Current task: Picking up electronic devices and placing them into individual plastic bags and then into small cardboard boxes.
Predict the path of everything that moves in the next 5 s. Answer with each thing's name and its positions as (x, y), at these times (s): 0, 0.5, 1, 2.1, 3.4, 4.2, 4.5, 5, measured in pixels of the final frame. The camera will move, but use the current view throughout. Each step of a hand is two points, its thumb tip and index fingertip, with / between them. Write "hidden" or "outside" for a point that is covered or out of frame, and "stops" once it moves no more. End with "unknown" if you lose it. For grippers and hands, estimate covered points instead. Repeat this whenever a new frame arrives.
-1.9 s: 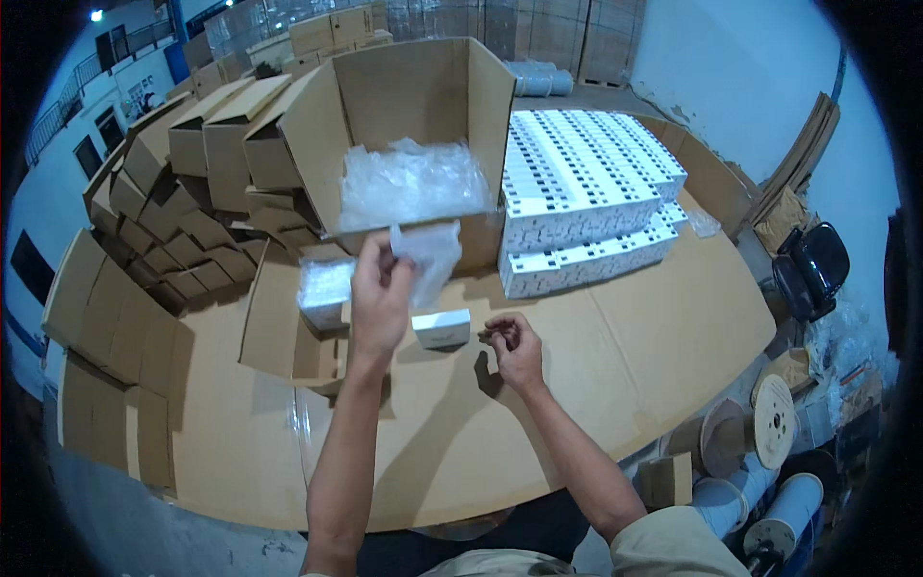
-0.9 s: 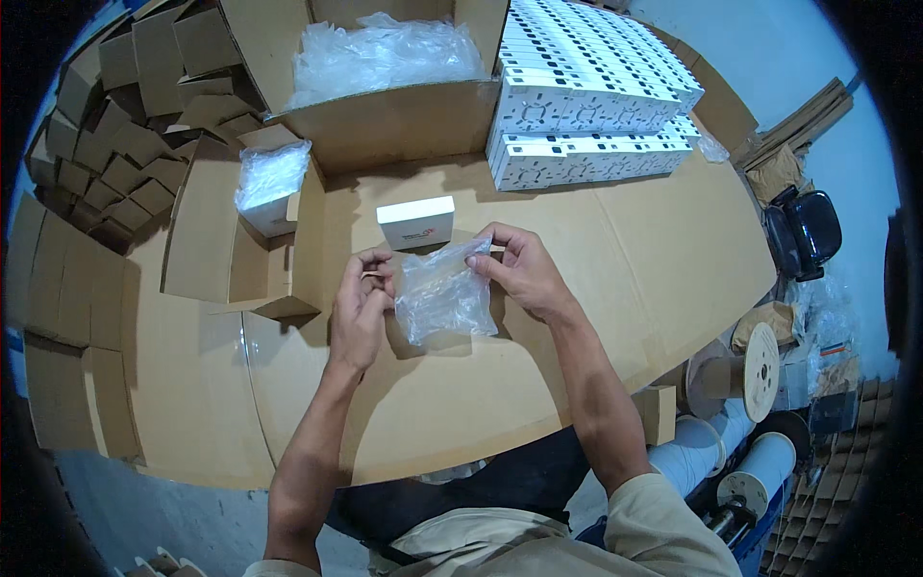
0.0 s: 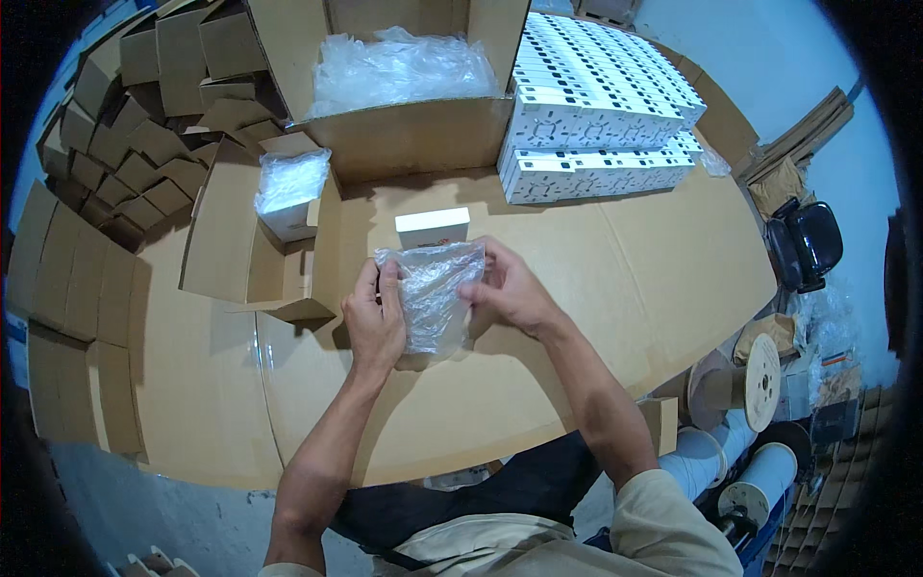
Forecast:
clear plastic bag: (433, 296) (440, 295) (458, 268) (441, 303) (436, 307) (444, 313) stops
left hand: (392, 262)/(397, 281) (403, 271)/(397, 266) (404, 322)/(413, 291) (427, 292)/(420, 287) (399, 279)/(408, 280) (445, 306)/(419, 289) (445, 306)/(419, 289) (456, 323)/(424, 292)
right hand: (455, 282)/(455, 266) (469, 324)/(471, 313) (487, 304)/(482, 288) (481, 249)/(465, 244) (461, 262)/(461, 278) (458, 289)/(461, 258) (456, 295)/(458, 264) (453, 299)/(459, 278)

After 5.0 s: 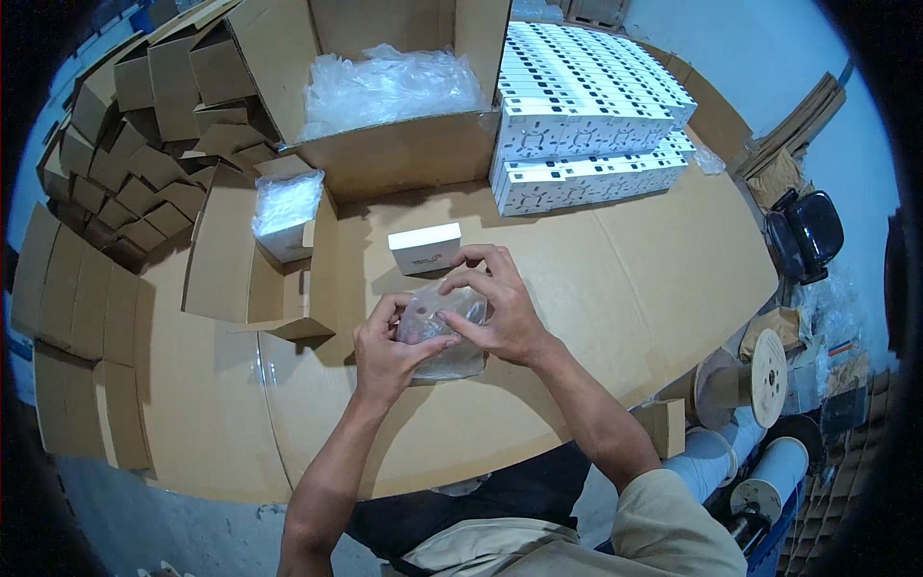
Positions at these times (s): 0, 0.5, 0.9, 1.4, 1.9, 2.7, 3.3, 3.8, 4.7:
clear plastic bag: (441, 329) (435, 322) (434, 334) (433, 314) (430, 315) (417, 299) (420, 304) (422, 310) (425, 311)
white square device with logo: (425, 248) (425, 248) (425, 248) (425, 248) (425, 248) (425, 247) (450, 197) (436, 233) (431, 274)
left hand: (453, 337)/(421, 307) (443, 321)/(409, 293) (447, 331)/(417, 294) (446, 336)/(418, 297) (448, 337)/(423, 301) (437, 325)/(409, 299) (439, 327)/(412, 297) (438, 326)/(412, 297) (429, 308)/(417, 290)
right hand: (449, 314)/(454, 293) (451, 313)/(457, 301) (424, 315)/(427, 298) (431, 309)/(433, 300) (436, 296)/(433, 291) (458, 259)/(443, 233) (488, 219)/(500, 211) (481, 230)/(491, 219) (458, 248)/(464, 238)

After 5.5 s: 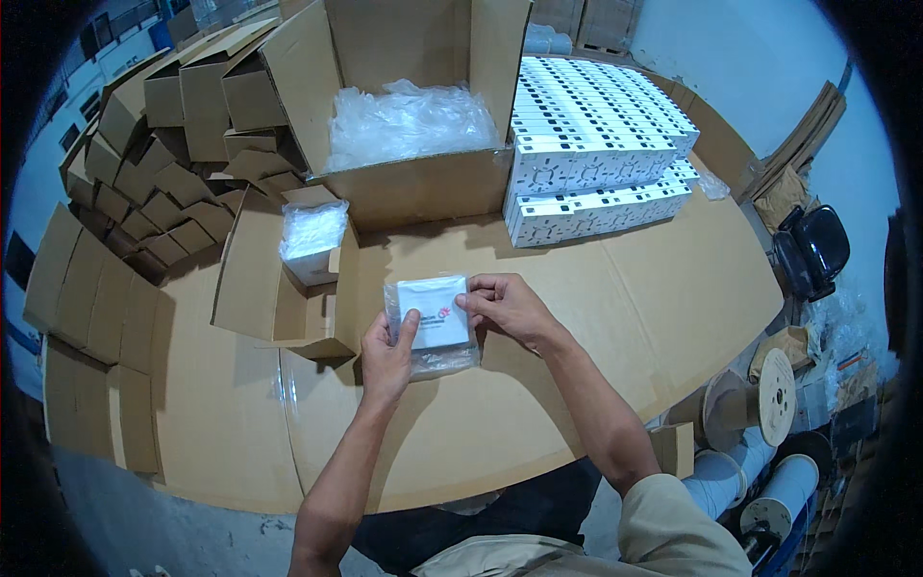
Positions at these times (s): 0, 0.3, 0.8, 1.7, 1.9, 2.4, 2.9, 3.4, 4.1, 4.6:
clear plastic bag: (433, 329) (432, 323) (434, 325) (435, 315) (434, 312) (433, 309) (434, 310) (448, 312) (436, 312) (438, 312)
white square device with logo: (434, 313) (434, 319) (439, 333) (439, 318) (439, 318) (438, 314) (440, 315) (450, 314) (437, 314) (438, 313)
left hand: (414, 311)/(418, 310) (414, 309)/(417, 306) (401, 302)/(413, 301) (425, 316)/(424, 305) (416, 304)/(413, 304) (414, 297)/(402, 295) (414, 297)/(401, 292) (436, 319)/(425, 299) (438, 314)/(423, 292) (440, 325)/(413, 298)
right hand: (457, 297)/(455, 302) (458, 299)/(453, 296) (462, 288)/(453, 289) (458, 314)/(449, 299) (456, 306)/(460, 308) (460, 292)/(458, 272) (463, 314)/(449, 296) (460, 316)/(452, 295) (460, 313)/(449, 291) (463, 309)/(452, 286)

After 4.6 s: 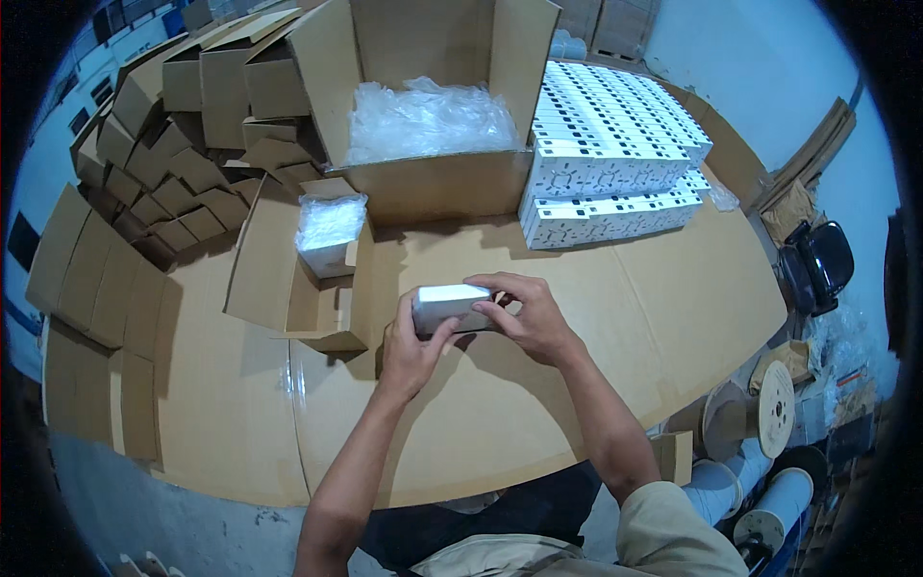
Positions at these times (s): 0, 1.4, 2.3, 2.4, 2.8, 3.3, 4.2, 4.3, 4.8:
clear plastic bag: (453, 309) (323, 240) (325, 256) stops
white square device with logo: (453, 310) (324, 241) (328, 262) stops
left hand: (453, 323)/(427, 294) (452, 429)/(420, 383) (450, 428)/(420, 382) (450, 429)/(419, 383) (450, 427)/(420, 382) (452, 343)/(440, 299) (444, 307)/(436, 283) stops
right hand: (478, 307)/(468, 284) (366, 237)/(363, 214) (356, 253)/(347, 245) (357, 254)/(351, 249) (368, 260)/(363, 229) (627, 202)/(631, 180) (697, 171)/(701, 147) (697, 171)/(703, 148) (709, 178)/(712, 166)

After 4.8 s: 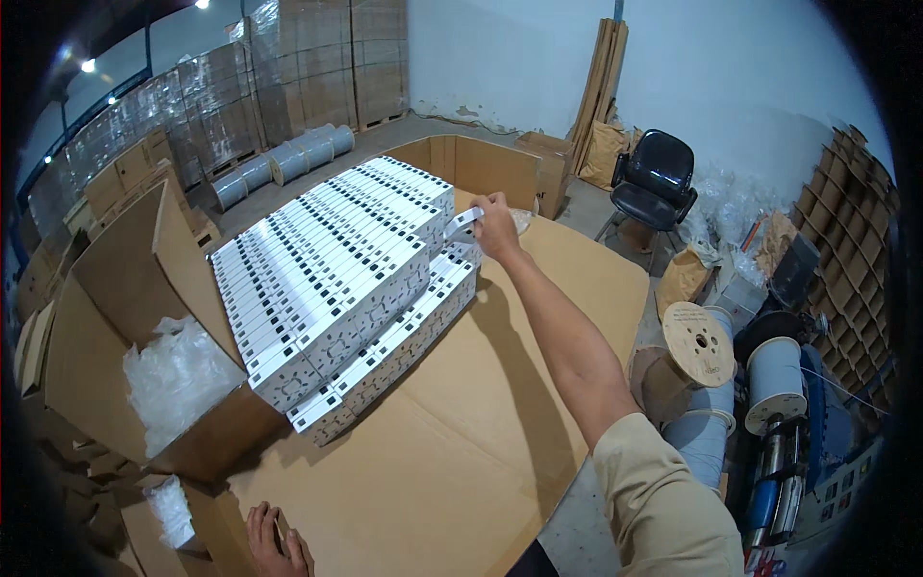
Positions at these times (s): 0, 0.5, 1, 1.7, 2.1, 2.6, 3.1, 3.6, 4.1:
white square device with logo: (463, 225) (448, 321) (294, 510) (266, 506) (277, 514) stops
left hand: (290, 531)/(274, 512) (288, 535)/(274, 517) (277, 529)/(277, 512) (269, 522)/(248, 505) (279, 528)/(260, 511) (282, 529)/(259, 509) (266, 543)/(237, 516) (166, 377)/(162, 367) (192, 332)/(190, 314)
right hand: (476, 222)/(473, 209) (455, 321)/(460, 299) (318, 502)/(309, 480) (306, 497)/(297, 477) (315, 499)/(301, 477) (316, 503)/(301, 479) (339, 491)/(320, 476) (339, 492)/(327, 479) (340, 499)/(328, 484)

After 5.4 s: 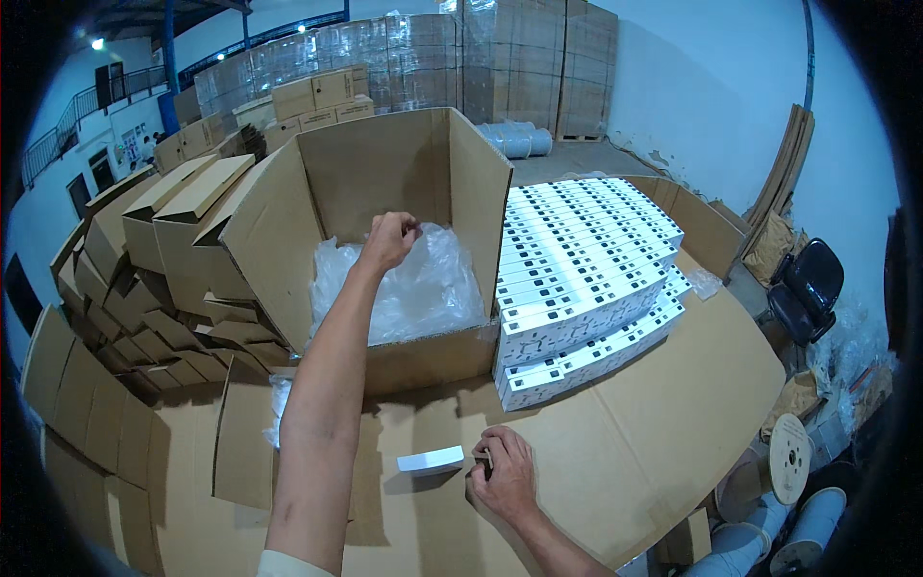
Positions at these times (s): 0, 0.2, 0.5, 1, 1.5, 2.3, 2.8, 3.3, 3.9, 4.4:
clear plastic bag: hidden hidden hidden (429, 264) (415, 209) (426, 434) (453, 510) (442, 503) stops
left hand: (412, 230)/(415, 219) (418, 229)/(418, 205) (448, 280)/(457, 240) (435, 270)/(431, 252) (407, 188)/(401, 187) (377, 424)/(383, 416) (429, 498)/(419, 485) (400, 482)/(405, 478) (402, 485)/(410, 491) (401, 485)/(405, 494)
right hand: (483, 466)/(484, 450) (484, 467)/(484, 451) (483, 466)/(483, 451) (483, 466)/(484, 453) (481, 464)/(483, 451) (501, 450)/(493, 449) (471, 490)/(472, 485) (465, 480)/(472, 482) (469, 482)/(470, 488) (464, 527)/(462, 510)

